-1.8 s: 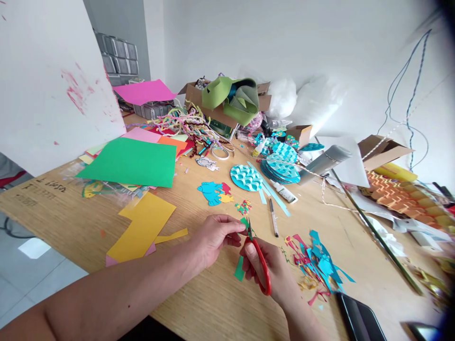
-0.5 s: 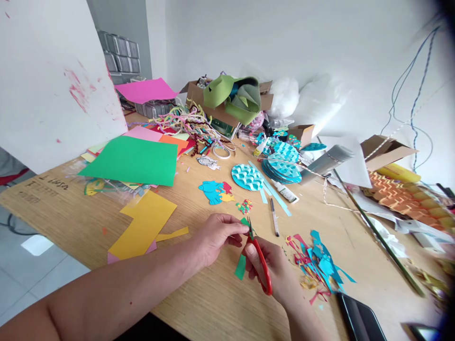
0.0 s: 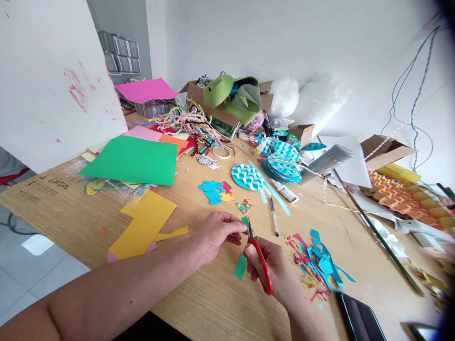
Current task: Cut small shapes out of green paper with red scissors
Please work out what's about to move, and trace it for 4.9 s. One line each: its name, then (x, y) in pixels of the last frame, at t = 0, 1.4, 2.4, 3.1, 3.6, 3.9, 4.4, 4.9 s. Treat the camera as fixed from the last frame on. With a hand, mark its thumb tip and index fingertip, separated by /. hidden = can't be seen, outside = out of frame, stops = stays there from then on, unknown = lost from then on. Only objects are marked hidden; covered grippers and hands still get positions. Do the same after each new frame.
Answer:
red-handled scissors: (259, 256) (260, 258) (262, 261) (263, 262) stops
small green paper piece: (245, 223) (247, 223) (248, 225) (249, 226) (250, 229) stops
right hand: (239, 247)/(249, 264) (241, 248)/(250, 265) (240, 253)/(252, 267) (241, 257)/(254, 269) (241, 259)/(255, 270) (241, 258)/(255, 271) (241, 262)/(253, 272) (246, 257)/(253, 271)

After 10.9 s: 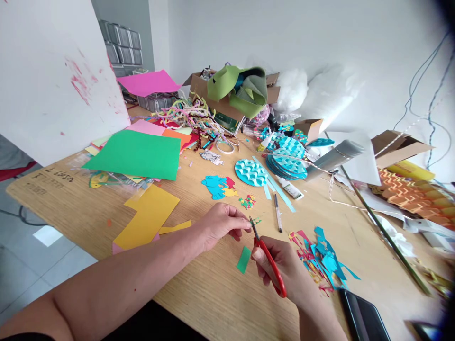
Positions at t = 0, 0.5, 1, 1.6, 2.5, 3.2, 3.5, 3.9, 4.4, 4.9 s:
red-handled scissors: (267, 259) (267, 260) (270, 262) (272, 263) (280, 283) (263, 259) (267, 260) (276, 261) (277, 255) (276, 252)
small green paper piece: (252, 224) (252, 224) (251, 223) (252, 223) (252, 229) (262, 241) stops
left hand: (255, 226)/(251, 227) (254, 228)/(250, 229) (253, 227)/(248, 227) (254, 226)/(250, 227) (257, 230)/(249, 230) (264, 242)/(258, 239) (263, 243)/(258, 241) (262, 243)/(256, 240) (260, 238)/(253, 235) (260, 238)/(258, 240)
right hand: (245, 252)/(259, 266) (245, 254)/(259, 266) (246, 256)/(263, 267) (248, 257)/(268, 268) (264, 271)/(280, 281) (250, 251)/(257, 251) (255, 248)/(262, 250) (263, 245)/(267, 250) (262, 240)/(267, 245) (260, 240)/(265, 243)

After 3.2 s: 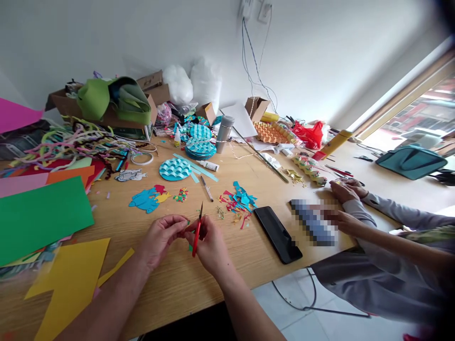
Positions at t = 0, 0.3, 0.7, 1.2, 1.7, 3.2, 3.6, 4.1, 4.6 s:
red-handled scissors: (197, 233) (198, 232) (201, 229) (202, 224) (201, 222) (192, 245) (191, 244) (192, 243) (208, 235)
small green paper piece: (188, 223) (189, 223) (189, 224) (187, 222) (189, 222) (182, 219) (182, 219) (181, 219) (173, 217)
left hand: (188, 223)/(187, 223) (189, 224)/(189, 224) (189, 224)/(188, 224) (187, 222)/(185, 222) (188, 221)/(189, 223) (183, 218)/(181, 221) (182, 218)/(181, 221) (182, 219)/(181, 221) (174, 217)/(174, 220)
right hand: (187, 235)/(191, 231) (188, 231)/(192, 228) (190, 226)/(195, 226) (188, 222)/(195, 222) (188, 223)/(195, 221) (179, 235)/(185, 250) (178, 234)/(185, 250) (179, 236)/(189, 251) (195, 228)/(204, 245)

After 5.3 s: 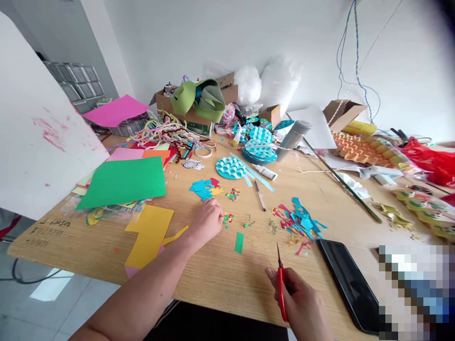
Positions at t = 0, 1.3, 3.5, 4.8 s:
red-handled scissors: (282, 284) (280, 292) (266, 270) (266, 270)
black smartphone: (351, 284) (351, 284) (427, 321) (346, 277)
left hand: (220, 216)/(222, 221) (245, 226)/(249, 232) (249, 223)/(244, 222) (248, 220)/(243, 220)
right hand: (267, 271)/(281, 295) (274, 286)/(274, 291) (447, 321)/(402, 290) (391, 284)/(334, 258)

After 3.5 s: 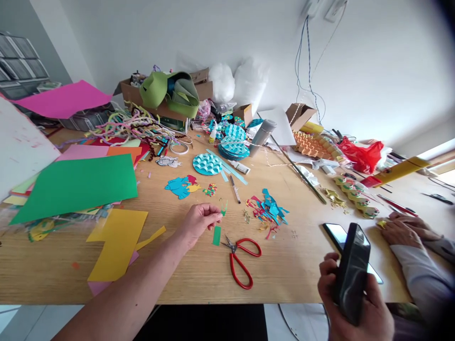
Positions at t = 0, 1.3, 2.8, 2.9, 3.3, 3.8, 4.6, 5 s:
red-handled scissors: (240, 258) (240, 258) (240, 258) (240, 258) (240, 258) (240, 257) (238, 198) (230, 206)
green paper scrap with thin tail: (223, 212) (222, 211) (223, 212) (223, 213) (222, 212) (220, 209) (213, 201) (214, 202)
black smartphone: (352, 273) (301, 250) (304, 248) stops
left hand: (225, 216)/(221, 216) (224, 214)/(219, 214) (224, 215)/(220, 216) (225, 215)/(220, 216) (224, 214)/(220, 214) (220, 211)/(216, 212) (213, 204)/(209, 204) (214, 204)/(212, 206)
right hand: (363, 270)/(338, 254) (332, 250)/(294, 237) (348, 250)/(325, 253) unknown

